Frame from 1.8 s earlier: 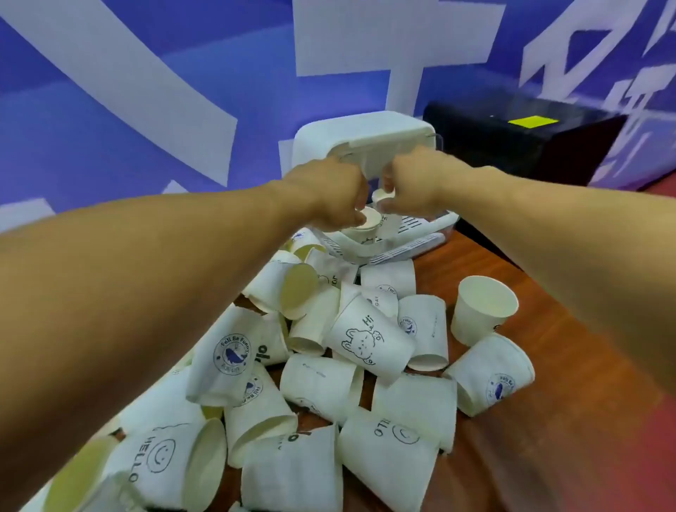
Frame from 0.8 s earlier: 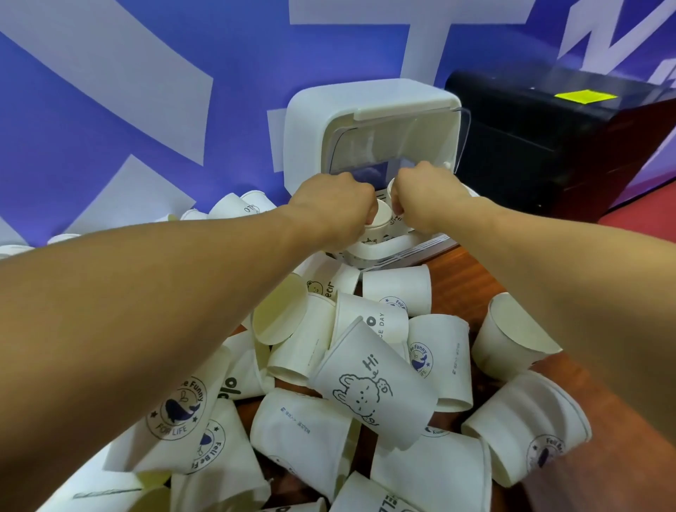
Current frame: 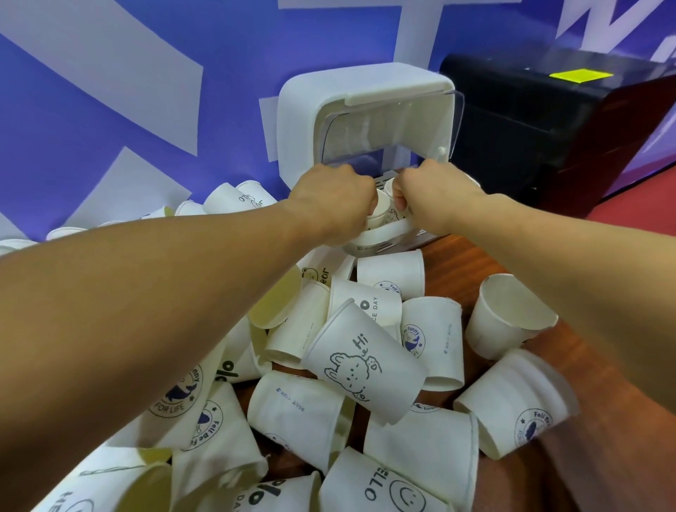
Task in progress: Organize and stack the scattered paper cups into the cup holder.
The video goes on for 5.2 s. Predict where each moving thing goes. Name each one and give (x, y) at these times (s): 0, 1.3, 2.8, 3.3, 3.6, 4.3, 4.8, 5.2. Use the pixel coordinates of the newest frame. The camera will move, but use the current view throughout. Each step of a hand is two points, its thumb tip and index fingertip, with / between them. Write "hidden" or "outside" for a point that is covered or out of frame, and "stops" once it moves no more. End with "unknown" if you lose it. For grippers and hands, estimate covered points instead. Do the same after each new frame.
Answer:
white paper cup: (394, 196) hidden (411, 204) (411, 204) (411, 204) hidden hidden hidden
paper cup with blue whale logo: (174, 399) (174, 399) hidden (384, 151) (380, 171) (379, 207) (367, 206) (367, 206)
paper cup with Hi rabbit drawing: (364, 362) (364, 362) (412, 170) (420, 147) (411, 164) (398, 195) (406, 195) (406, 195)
left hand: (360, 203)/(352, 214) (222, 332)/(218, 284) (293, 151)/(313, 135) (355, 149)/(366, 146) (358, 166)/(363, 167) (358, 192)/(370, 194) (341, 213)/(343, 193) (164, 248)/(163, 219)
right hand: (410, 205)/(403, 198) (309, 333)/(311, 288) (414, 136)/(422, 124) (423, 133)/(433, 127) (411, 157)/(417, 157) (418, 194)/(417, 203) (386, 194)/(385, 174) (229, 196)/(221, 148)

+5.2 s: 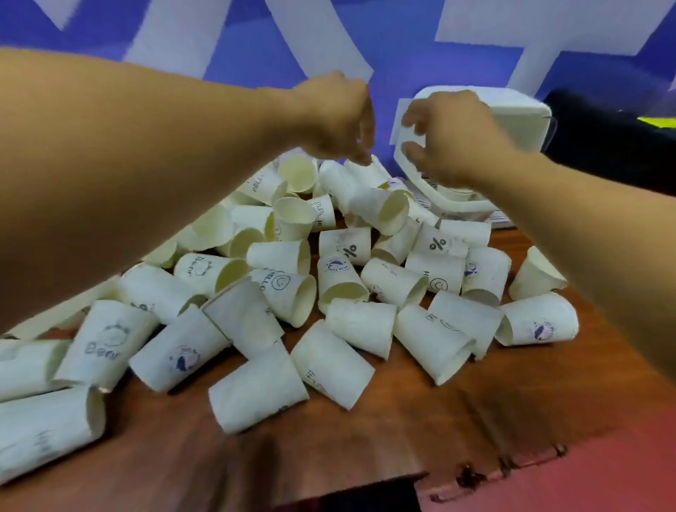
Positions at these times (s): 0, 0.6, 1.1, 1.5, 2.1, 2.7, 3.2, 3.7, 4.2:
white paper cup with small print: hidden hidden (218, 237) (215, 239) (202, 234) (230, 187) (404, 140) (499, 129) (477, 158)
white paper cup with cream interior: (380, 208) (380, 208) (363, 206) (356, 209) (289, 158) (319, 165) (466, 145) (543, 141) (510, 159)
left hand: (376, 153)/(372, 144) (254, 216)/(255, 206) (238, 223)/(244, 214) (229, 221)/(241, 215) (180, 222)/(189, 221) (204, 174)/(207, 178) (397, 129)/(378, 128) (470, 136)/(465, 139) (463, 160)/(458, 161)
right hand: (405, 140)/(405, 118) (365, 195)/(372, 192) (355, 218)/(380, 199) (351, 212)/(367, 194) (268, 184)/(269, 161) (323, 177)/(308, 160) (480, 158)/(476, 139) (559, 140)/(561, 130) (513, 158)/(513, 154)

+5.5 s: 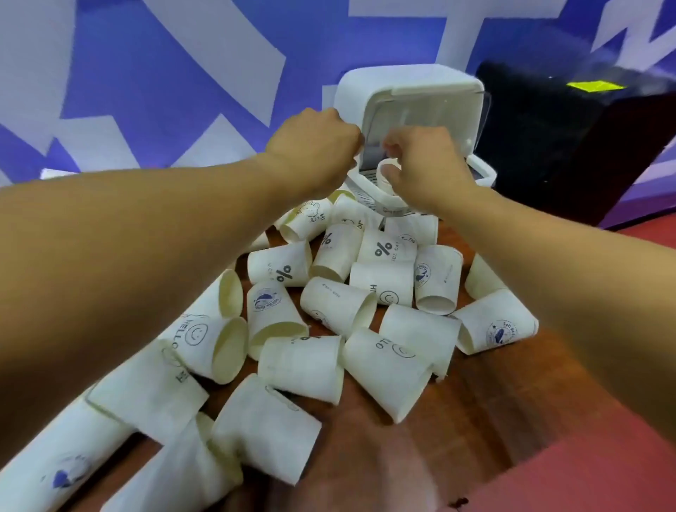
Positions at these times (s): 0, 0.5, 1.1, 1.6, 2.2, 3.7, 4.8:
HELLO smiley paper cup: outside outside outside outside outside (405, 139) (399, 170)
plain-sided white paper cup: hidden hidden hidden outside (15, 276) (441, 134) hidden
left hand: (346, 155)/(345, 149) (82, 188)/(72, 172) outside outside outside (398, 137)/(397, 139) (383, 178)/(383, 152)
right hand: (384, 163)/(383, 148) (133, 193)/(137, 161) outside outside outside (441, 128)/(445, 127) (408, 156)/(412, 142)

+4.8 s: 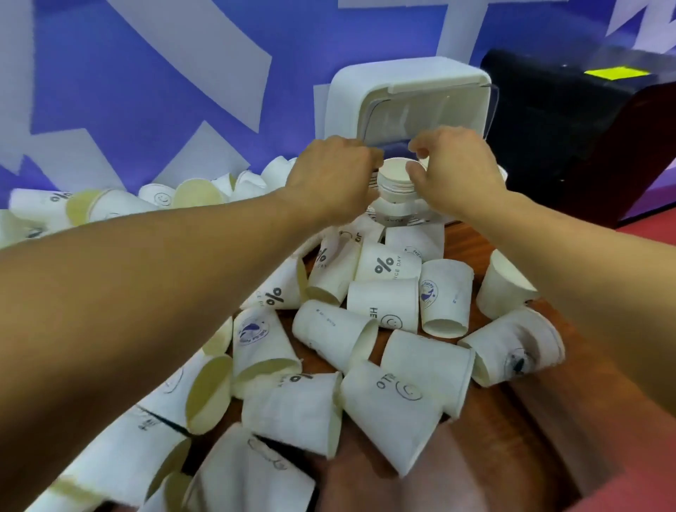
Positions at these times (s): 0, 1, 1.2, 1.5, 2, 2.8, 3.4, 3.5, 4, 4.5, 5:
HELLO smiley paper cup: (61, 223) (61, 223) (61, 223) (61, 223) (95, 221) (178, 127) (410, 122) (412, 132) (412, 170) (412, 169) (392, 170)
HELLO smiley paper cup: (127, 224) (127, 224) (127, 224) (127, 224) (133, 230) (258, 132) (451, 123) (450, 131) (434, 164) (433, 164) (449, 159)
left hand: (381, 187)/(380, 157) outside outside (1, 256)/(14, 222) (65, 235)/(82, 221) (173, 115)/(169, 111) (398, 115)/(398, 122) (402, 124)/(401, 131) (392, 172)/(397, 178) (400, 173)/(391, 179) (278, 184)/(275, 165)
right hand: (408, 160)/(412, 144) (80, 289)/(87, 249) (106, 273)/(113, 236) (95, 232)/(85, 190) (131, 217)/(115, 201) (258, 104)/(279, 99) (465, 110)/(478, 107) (461, 122)/(473, 119) (452, 168)/(445, 171) (449, 173)/(446, 178) (329, 151)/(335, 130)

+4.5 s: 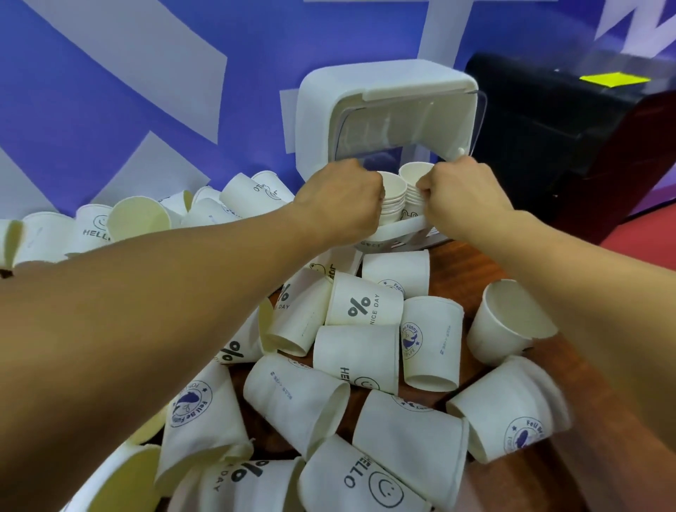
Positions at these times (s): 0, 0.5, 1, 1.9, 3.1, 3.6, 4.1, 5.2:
HELLO smiley paper cup: (391, 190) (366, 193) (333, 197) (333, 197) (333, 197) hidden hidden hidden
HELLO smiley paper cup: (415, 179) (433, 174) (433, 174) (433, 174) (433, 174) hidden hidden hidden
white paper cup with faint print: outside outside outside outside outside (200, 102) (388, 143) (393, 189)
white paper cup with black lettering: (139, 222) (139, 222) (139, 222) (128, 209) (78, 151) (352, 92) (460, 137) (429, 178)
left hand: (377, 193)/(368, 199) (219, 215)/(219, 189) outside outside outside (186, 101)/(197, 97) (378, 135)/(382, 139) (378, 182)/(391, 174)
right hand: (433, 192)/(430, 197) (284, 173)/(294, 147) (139, 214)/(137, 188) (45, 272)/(93, 241) (29, 211)/(70, 217) (336, 132)/(338, 115) (459, 181)/(454, 142) (428, 204)/(404, 167)

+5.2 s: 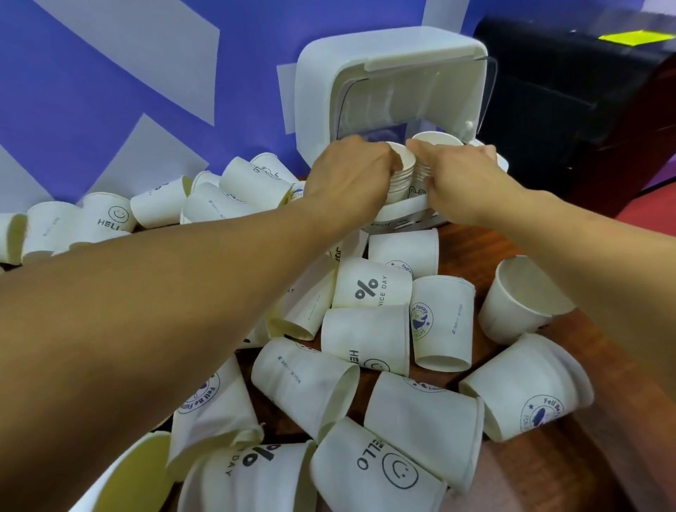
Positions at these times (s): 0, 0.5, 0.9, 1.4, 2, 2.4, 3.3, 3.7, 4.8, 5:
white paper cup with faint print: (398, 165) (385, 160) (385, 160) (385, 160) (385, 160) (385, 160) (385, 160) (385, 160) hidden hidden
white paper cup with black print: hidden hidden hidden hidden outside outside outside (154, 140) (389, 159) (390, 165)
white paper cup with smiley print: (142, 313) (142, 313) (142, 313) (142, 313) (134, 308) outside outside (247, 139) (436, 132) (434, 136)
left hand: (382, 158)/(395, 149) (328, 180)/(335, 142) outside outside outside outside outside outside (365, 169)/(392, 176) (373, 181)/(400, 157)
right hand: (435, 180)/(409, 141) (378, 162)/(376, 110) (73, 301)/(76, 216) outside (68, 370)/(111, 384) outside outside (167, 215)/(196, 184) (414, 169)/(426, 153) (407, 180)/(424, 153)

